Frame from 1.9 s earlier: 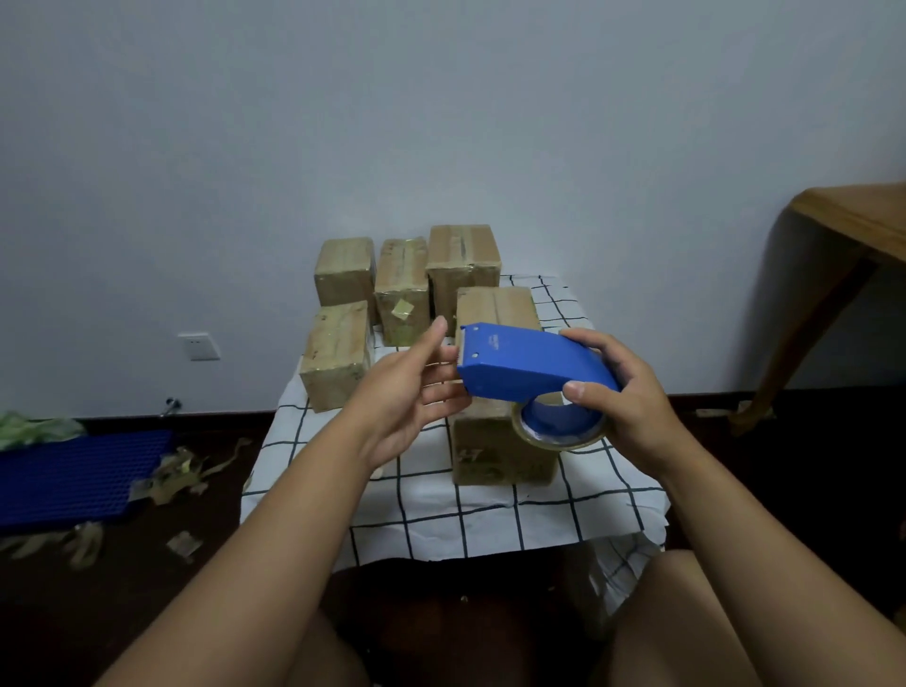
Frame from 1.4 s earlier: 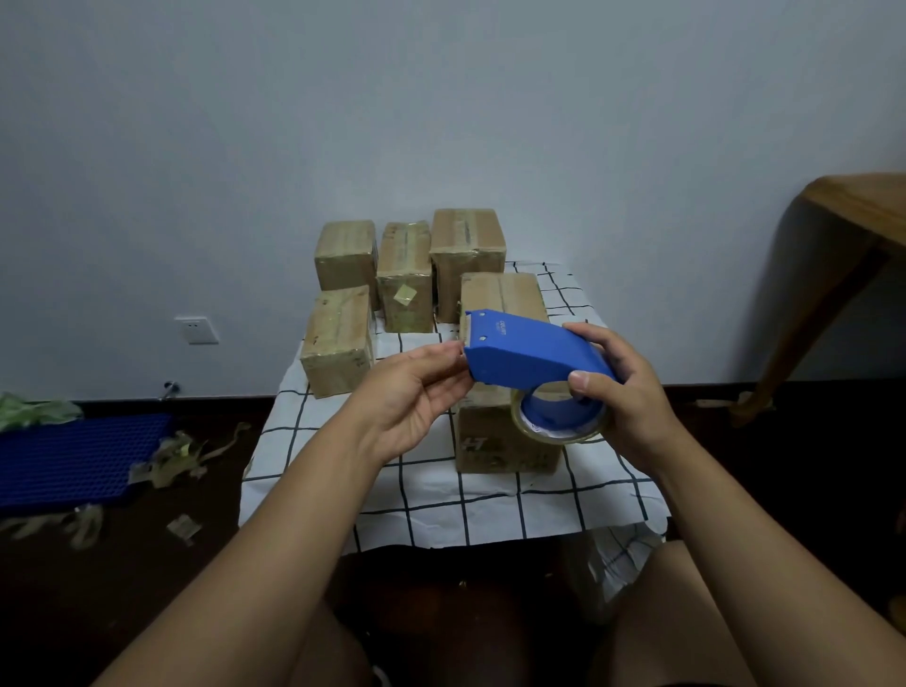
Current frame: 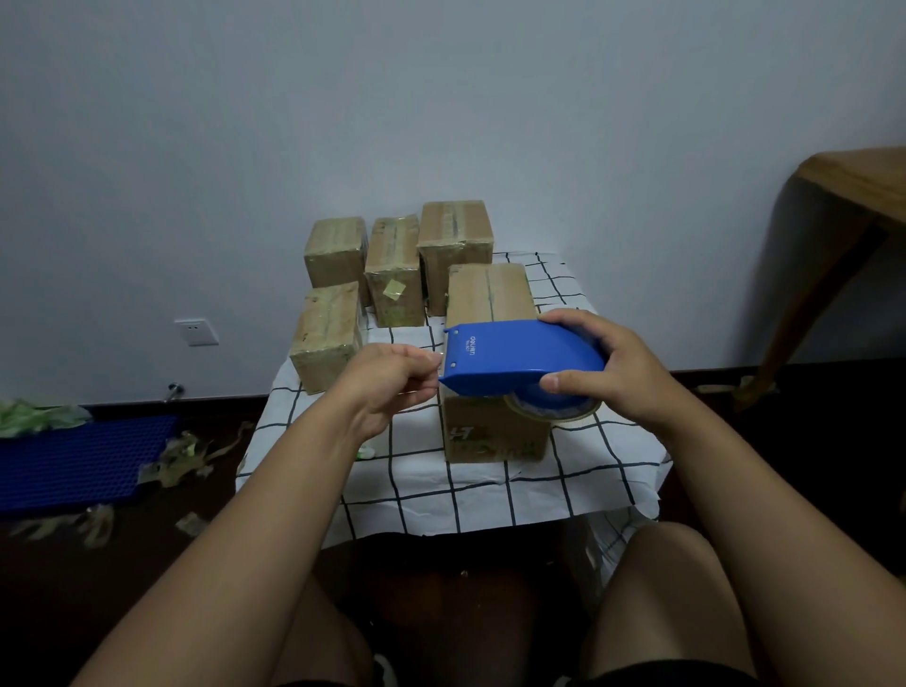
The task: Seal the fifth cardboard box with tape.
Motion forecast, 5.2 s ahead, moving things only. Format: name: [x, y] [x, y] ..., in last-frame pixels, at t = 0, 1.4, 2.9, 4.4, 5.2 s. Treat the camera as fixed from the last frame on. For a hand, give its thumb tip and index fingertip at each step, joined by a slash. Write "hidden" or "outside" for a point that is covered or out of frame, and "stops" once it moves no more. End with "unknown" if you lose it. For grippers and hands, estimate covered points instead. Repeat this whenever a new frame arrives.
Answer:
blue tape dispenser with tape roll: [525, 363] [620, 363] [620, 380] [630, 373] [616, 343]
left hand: [431, 366]/[435, 365] [441, 387]/[442, 394] [522, 429]/[519, 398] [528, 440]/[540, 391] [535, 418]/[526, 390]
right hand: [546, 378]/[535, 320] [629, 369]/[611, 320] [630, 386]/[612, 339] [627, 381]/[603, 329] [613, 357]/[641, 310]

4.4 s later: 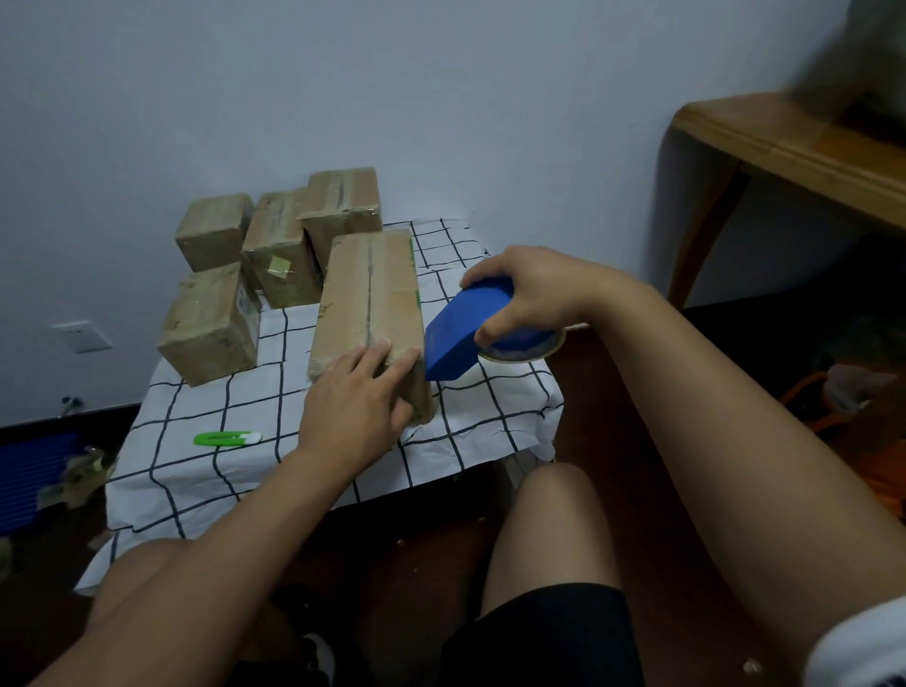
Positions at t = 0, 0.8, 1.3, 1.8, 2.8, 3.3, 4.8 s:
blue tape dispenser with tape roll: [481, 323] [476, 296] [459, 283] [450, 277] [404, 279] [369, 279] [348, 292]
left hand: [399, 401]/[408, 352] [404, 379]/[394, 352] [406, 354]/[399, 355] [417, 372]/[394, 365] [390, 380]/[382, 350] [358, 371]/[355, 360] [323, 375]/[327, 370]
right hand: [475, 331]/[457, 283] [472, 310]/[498, 262] [451, 288]/[486, 249] [443, 280]/[479, 247] [401, 286]/[435, 255] [365, 287]/[401, 255] [345, 298]/[381, 263]

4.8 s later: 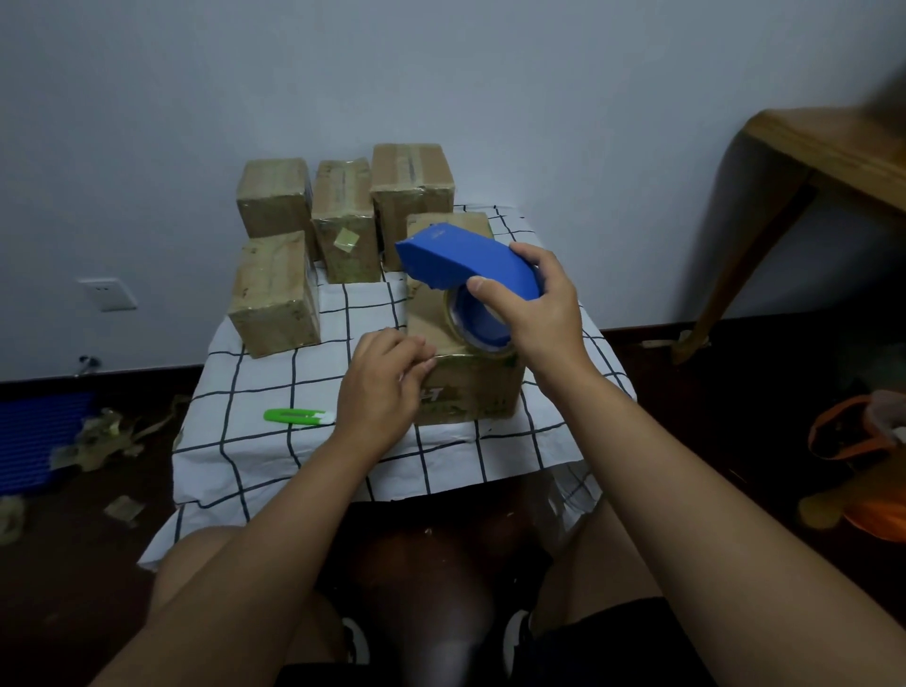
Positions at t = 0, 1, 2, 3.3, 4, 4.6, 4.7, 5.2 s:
blue tape dispenser with tape roll: [471, 273] [470, 273] [472, 272] [611, 262] [613, 218] [630, 216] [637, 220] [696, 239]
long cardboard box with green print: [459, 322] [458, 322] [462, 319] [473, 311] [484, 326] [470, 321] stops
left hand: [424, 359]/[428, 355] [407, 362]/[400, 365] [451, 357]/[442, 367] [513, 358]/[509, 349] [454, 334]/[457, 287] [600, 339]/[533, 306] [612, 336]/[529, 311] [615, 345]/[548, 323]
right hand: [474, 280]/[506, 246] [476, 279]/[504, 245] [475, 280]/[509, 246] [621, 265]/[646, 249] [626, 221]/[654, 204] [640, 222]/[677, 200] [649, 227]/[686, 205] [705, 242]/[744, 223]

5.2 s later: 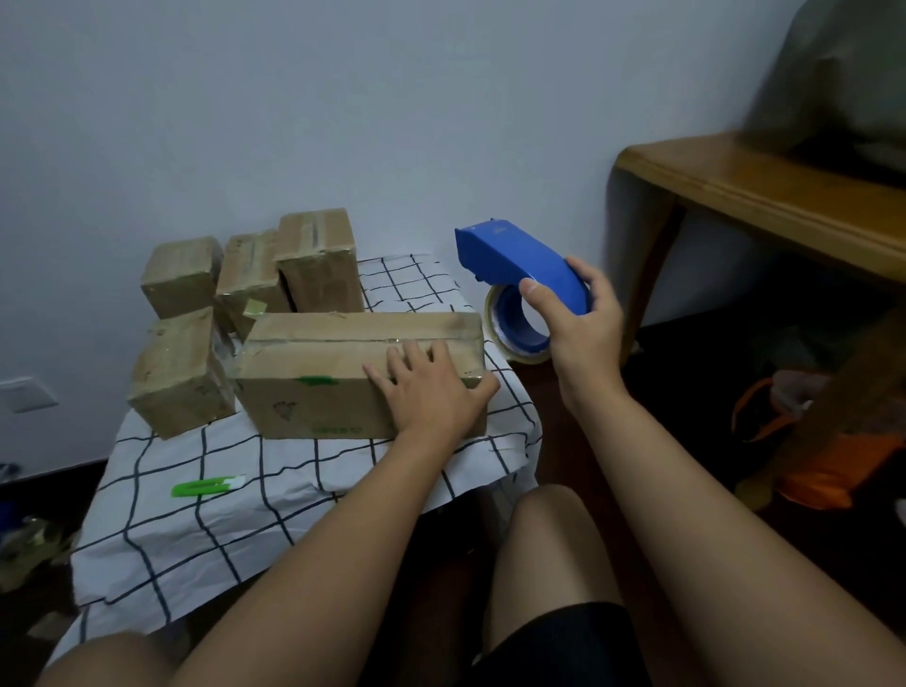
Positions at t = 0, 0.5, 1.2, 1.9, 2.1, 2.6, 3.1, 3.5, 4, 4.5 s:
blue tape dispenser with tape roll: [522, 278] [479, 300] [443, 291] [464, 254] [448, 268] [419, 300] [376, 343] [370, 346] [366, 364] [382, 364]
long cardboard box with green print: [360, 373] [390, 391] [368, 392] [398, 345] [390, 354] [375, 366] stops
left hand: [493, 375]/[438, 363] [413, 452]/[392, 383] [389, 462]/[376, 388] [406, 391]/[399, 333] [393, 406]/[390, 350] [306, 320]/[321, 323] [281, 304]/[310, 319] [267, 349]/[296, 339] [301, 392]/[311, 376] [301, 388]/[309, 382]
right hand: [525, 281]/[560, 259] [488, 305]/[515, 279] [451, 297]/[478, 270] [473, 256]/[502, 236] [455, 272]/[483, 250] [439, 309]/[451, 276] [403, 350]/[403, 307] [396, 354]/[394, 313] [389, 373]/[388, 324] [404, 375]/[401, 326]

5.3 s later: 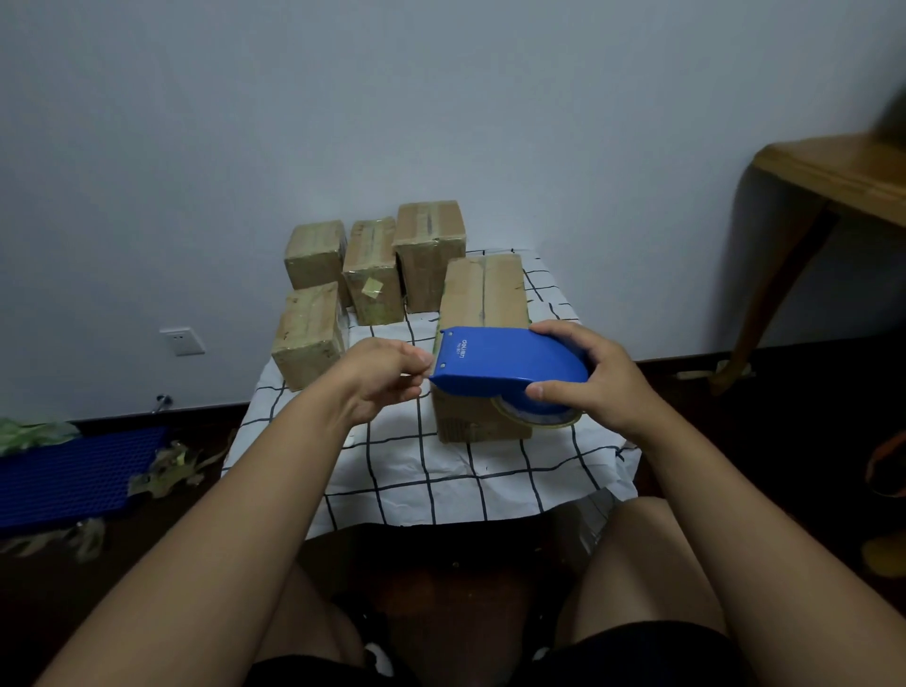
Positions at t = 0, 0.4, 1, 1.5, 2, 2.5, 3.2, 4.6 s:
blue tape dispenser with tape roll: [514, 367] [542, 356] [588, 349] [582, 346] [584, 336] [581, 344] [581, 351] [631, 361]
left hand: [422, 366]/[428, 363] [429, 359]/[440, 360] [432, 370]/[433, 376] [430, 368]/[429, 371] [424, 342]/[419, 356] [432, 362]/[426, 379] [470, 380]/[479, 364] [501, 409]/[506, 370]
right hand: [531, 386]/[528, 328] [561, 375]/[551, 319] [602, 356]/[586, 311] [593, 352]/[577, 306] [595, 342]/[579, 295] [592, 349]/[573, 304] [595, 354]/[576, 312] [651, 370]/[626, 326]

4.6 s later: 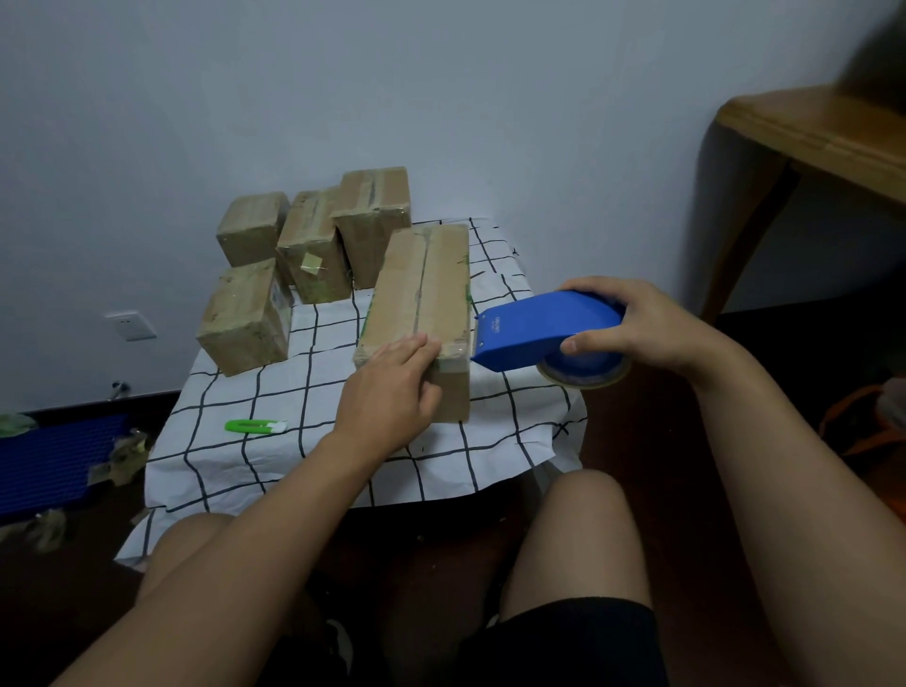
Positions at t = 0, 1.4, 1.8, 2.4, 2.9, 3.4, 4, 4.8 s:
blue tape dispenser with tape roll: [551, 334] [528, 350] [523, 280] [487, 256] [448, 270] [413, 274] [402, 278] [442, 261]
left hand: [426, 388]/[433, 347] [447, 404]/[454, 335] [444, 384]/[457, 342] [458, 391]/[466, 342] [427, 397]/[427, 347] [394, 393]/[381, 354] [370, 400]/[371, 361] [446, 374]/[425, 364]
right hand: [567, 343]/[549, 297] [515, 360]/[523, 315] [514, 286]/[550, 254] [487, 256]/[518, 242] [448, 274]/[478, 256] [410, 285]/[445, 258] [402, 286]/[430, 259] [442, 270]/[476, 249]

